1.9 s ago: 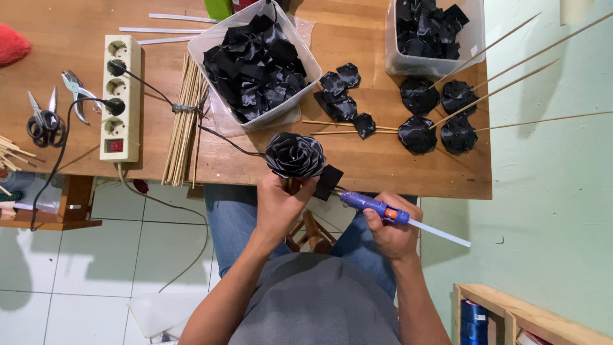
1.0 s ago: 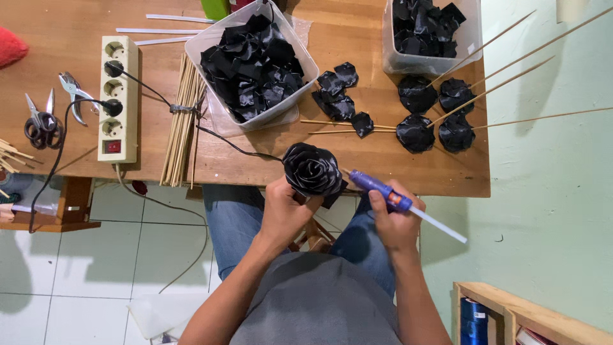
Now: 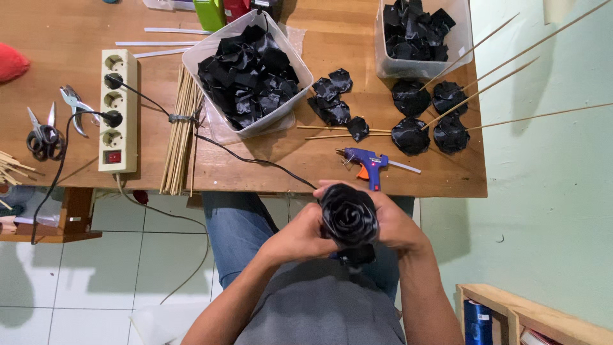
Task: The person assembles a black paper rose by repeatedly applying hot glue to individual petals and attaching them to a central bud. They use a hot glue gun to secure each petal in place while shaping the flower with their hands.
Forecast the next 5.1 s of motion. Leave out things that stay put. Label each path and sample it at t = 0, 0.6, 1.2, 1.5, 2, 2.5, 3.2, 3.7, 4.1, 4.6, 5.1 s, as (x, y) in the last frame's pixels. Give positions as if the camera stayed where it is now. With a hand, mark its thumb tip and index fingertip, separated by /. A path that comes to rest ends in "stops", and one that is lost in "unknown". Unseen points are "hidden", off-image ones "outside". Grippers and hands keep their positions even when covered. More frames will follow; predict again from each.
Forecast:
black rose on a wooden skewer: (348, 216) (465, 187) (364, 220) (355, 224) (346, 220) (343, 220) (346, 220) (337, 220) (333, 221) (328, 230) (335, 227)
black petal: (356, 255) (328, 233) (314, 204) (320, 206) (321, 207) hidden hidden hidden hidden hidden hidden
left hand: (352, 238)/(335, 242) (322, 226)/(323, 224) (302, 197)/(303, 196) (313, 197)/(313, 197) (320, 207)/(322, 206) (317, 206)/(323, 202) (326, 222)/(327, 209) (321, 220)/(320, 207) (311, 218)/(314, 210) (325, 208)/(325, 212) (318, 222)/(332, 212)
right hand: (333, 239)/(322, 206) (425, 189)/(426, 187) (361, 216)/(368, 226) (349, 225)/(361, 239) (344, 232)/(350, 233) (340, 227)/(345, 232) (344, 226)/(345, 228) (335, 220)/(336, 216) (332, 219)/(334, 211) (327, 230)/(327, 221) (341, 234)/(338, 238)

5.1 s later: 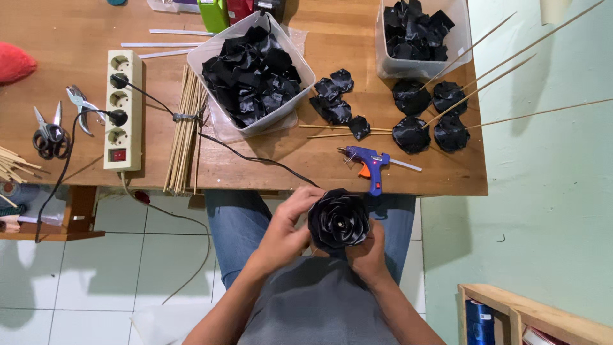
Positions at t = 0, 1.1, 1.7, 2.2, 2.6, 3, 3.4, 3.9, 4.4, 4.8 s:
black rose on a wooden skewer: (338, 221) (339, 228) (338, 228) (285, 192) (271, 179) (275, 176) (283, 161) (282, 162) (286, 166) (288, 167)
blue hot glue gun: (369, 160) (369, 160) (369, 160) (369, 160) (369, 160) (369, 160) (369, 160) (369, 159) (387, 170) (364, 203)
black petal: (326, 89) (326, 89) (326, 89) (326, 89) (326, 89) (339, 94) (336, 149) (318, 176) (318, 182) (318, 181)
left hand: (322, 215)/(336, 205) (345, 236)/(349, 214) (343, 236)/(345, 216) (287, 208)/(296, 203) (279, 200)/(286, 209) (285, 195)/(290, 204) (312, 183)/(308, 185) (305, 176)/(304, 194) (304, 186)/(302, 189) (303, 179)/(303, 184)
right hand: (343, 229)/(341, 233) (335, 221)/(335, 225) (335, 223)/(334, 220) (335, 171)/(334, 169) (342, 101)/(335, 84) (343, 93)/(342, 90) (339, 160)/(343, 156) (364, 176)/(385, 170) (371, 194)/(370, 177) (351, 211)/(354, 212)

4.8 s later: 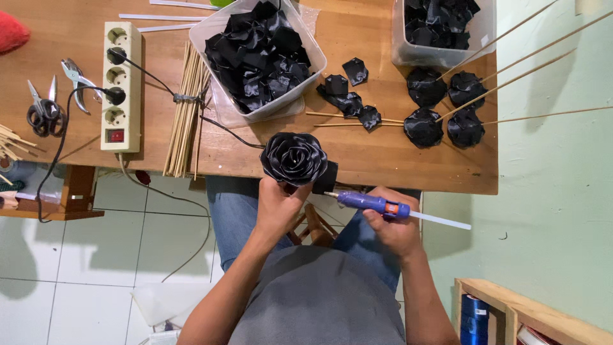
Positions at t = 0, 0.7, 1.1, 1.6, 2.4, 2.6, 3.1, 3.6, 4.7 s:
black rose on a wooden skewer: (293, 159) (292, 160) (294, 162) (302, 166) (318, 180) (327, 194) (352, 222) (427, 209) (375, 236)
blue hot glue gun: (374, 203) (374, 205) (379, 202) (386, 193) (386, 173) (376, 164) stops
black petal: (326, 177) (325, 179) (327, 181) (330, 188) hidden hidden hidden (355, 236) (338, 201)
left hand: (309, 173)/(308, 178) (307, 174)/(304, 182) (308, 180)/(304, 187) (316, 183)/(311, 189) (320, 198)/(318, 202) (330, 205)/(325, 206) (352, 240)/(344, 236) (349, 228)/(348, 229) (320, 194)/(319, 197)
right hand: (358, 209)/(360, 209) (361, 206)/(373, 215) (367, 204)/(379, 214) (376, 193)/(389, 210) (383, 174)/(380, 189) (371, 170)/(369, 178) (356, 219)/(349, 200) (380, 220)/(376, 198) (369, 229)/(371, 232)

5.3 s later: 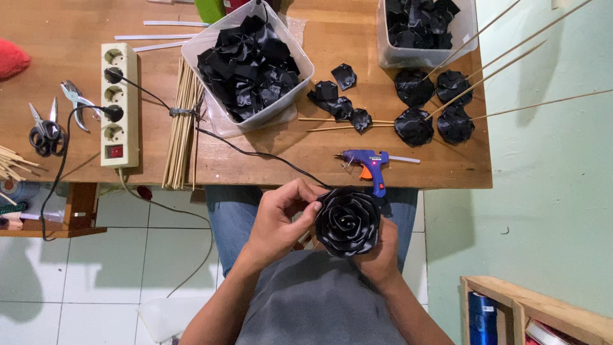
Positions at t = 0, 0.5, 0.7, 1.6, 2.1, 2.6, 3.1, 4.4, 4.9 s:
black rose on a wooden skewer: (348, 221) (348, 224) (350, 223) (352, 214) (345, 215) (341, 223) (343, 222) (477, 162) (461, 162)
left hand: (323, 205)/(320, 207) (320, 210)/(321, 209) (321, 215)/(322, 216) (336, 217)/(346, 201) (324, 207)/(326, 199) (336, 205)/(341, 190) (322, 188)/(333, 207) (334, 189)/(344, 182) (314, 175)/(324, 170)
right hand: (344, 224)/(353, 231) (340, 224)/(349, 225) (342, 222)/(353, 226) (346, 215)/(353, 220) (346, 210)/(350, 223) (340, 214)/(343, 219) (342, 221)/(349, 204) (516, 174)/(507, 172) (484, 170)/(496, 166)

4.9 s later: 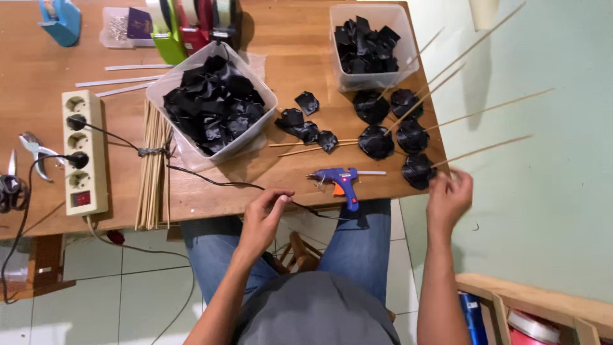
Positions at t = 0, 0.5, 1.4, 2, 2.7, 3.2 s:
blue hot glue gun: (340, 179) (338, 175) (345, 188) (339, 218) (331, 225) (339, 219)
black petal: (328, 141) (319, 163) (304, 201) (298, 208) stops
left hand: (286, 198)/(295, 193) (343, 139)/(337, 131) (296, 197)/(290, 192) (288, 202)/(289, 195) (284, 201)/(287, 195) (283, 201)/(284, 194)
right hand: (440, 175)/(450, 170) (334, 194)/(351, 179) (329, 201)/(330, 193) (330, 219)/(328, 221) (320, 229)/(335, 233) (327, 224)/(344, 233)

